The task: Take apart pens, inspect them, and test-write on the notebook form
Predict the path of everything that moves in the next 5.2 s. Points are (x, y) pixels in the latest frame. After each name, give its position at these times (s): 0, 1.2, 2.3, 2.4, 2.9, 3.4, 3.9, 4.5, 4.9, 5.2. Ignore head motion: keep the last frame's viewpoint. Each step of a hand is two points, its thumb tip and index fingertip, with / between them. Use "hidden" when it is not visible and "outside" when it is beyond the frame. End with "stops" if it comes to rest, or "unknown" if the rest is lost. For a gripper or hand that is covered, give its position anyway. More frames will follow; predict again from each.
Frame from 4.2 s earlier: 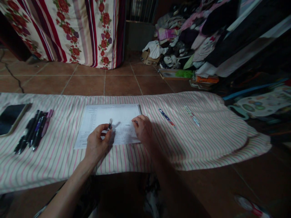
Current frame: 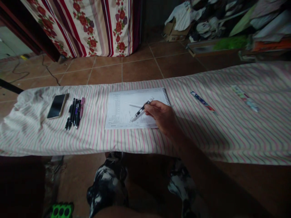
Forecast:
black and clear pen barrel: (141, 110) (143, 110) (139, 111) (138, 111) (131, 111) (131, 113) (132, 113) (138, 114) stops
thin white ink refill: hidden hidden (149, 105) (151, 103) (159, 99) (154, 105) (152, 106) (149, 110) (152, 103) (150, 105)
right hand: (145, 106)/(146, 109) (147, 105)/(147, 109) (150, 106)/(148, 106) (155, 103)/(153, 102) (172, 97)/(175, 90) (168, 100)/(170, 94) (165, 102)/(166, 96) (153, 107)/(153, 99) (152, 106)/(152, 99) (152, 103)/(151, 101)

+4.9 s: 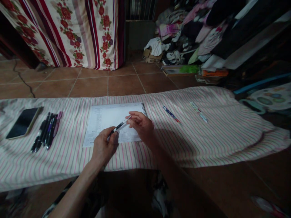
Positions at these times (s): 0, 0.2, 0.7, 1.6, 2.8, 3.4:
left hand: (115, 133)/(116, 128) (116, 133)/(117, 129) (120, 131)/(120, 128) (116, 129)/(116, 126) (119, 129)/(118, 126) (121, 131)/(120, 127)
right hand: (128, 121)/(129, 114) (128, 119)/(128, 116) (126, 120)/(126, 115) (132, 124)/(130, 123) (132, 120)/(130, 118) (135, 115)/(133, 114)

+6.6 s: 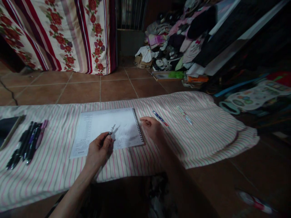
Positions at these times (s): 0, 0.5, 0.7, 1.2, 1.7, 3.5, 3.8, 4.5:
small clear pen tip: hidden hidden hidden (144, 123) (136, 117) (117, 126) (117, 126) (117, 129)
right hand: (143, 122)/(140, 120) (145, 125)/(140, 121) (144, 125)/(140, 122) (144, 124)/(144, 125) (138, 118)/(137, 117) (118, 128)/(115, 124) (117, 128)/(115, 125) (118, 131)/(117, 128)

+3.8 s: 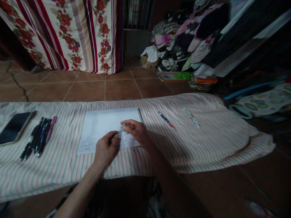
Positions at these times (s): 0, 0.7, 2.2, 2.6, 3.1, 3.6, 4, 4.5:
black and clear pen barrel: (116, 134) (116, 135) (116, 134) (116, 134) (116, 133) (108, 128) (108, 131) (106, 131)
small clear pen tip: (123, 125) (123, 129) (123, 132) (123, 131) (122, 129) (121, 126) (120, 128) (120, 128)
right hand: (123, 127)/(120, 125) (124, 130)/(122, 127) (124, 133)/(122, 130) (123, 133)/(122, 130) (123, 131)/(121, 129) (123, 127)/(122, 125) (121, 131)/(118, 127) (122, 129)/(122, 128)

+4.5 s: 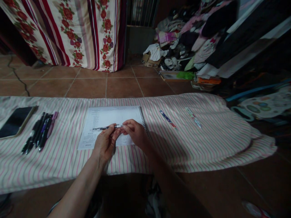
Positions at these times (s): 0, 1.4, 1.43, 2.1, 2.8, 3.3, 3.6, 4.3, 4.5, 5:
left hand: (114, 127)/(115, 125) (113, 127)/(114, 126) (113, 127)/(114, 126) (114, 127)/(116, 126) (115, 127)/(115, 127) (114, 126)/(114, 128) (116, 126)/(115, 128) (120, 126)/(118, 128) (120, 126)/(118, 128) (116, 126)/(116, 128)
right hand: (123, 126)/(123, 126) (123, 128)/(122, 127) (123, 128)/(122, 127) (124, 127)/(122, 128) (124, 127)/(123, 129) (122, 128)/(122, 128) (123, 127)/(123, 130) (123, 122)/(126, 137) (124, 122)/(126, 138) (124, 124)/(125, 129)

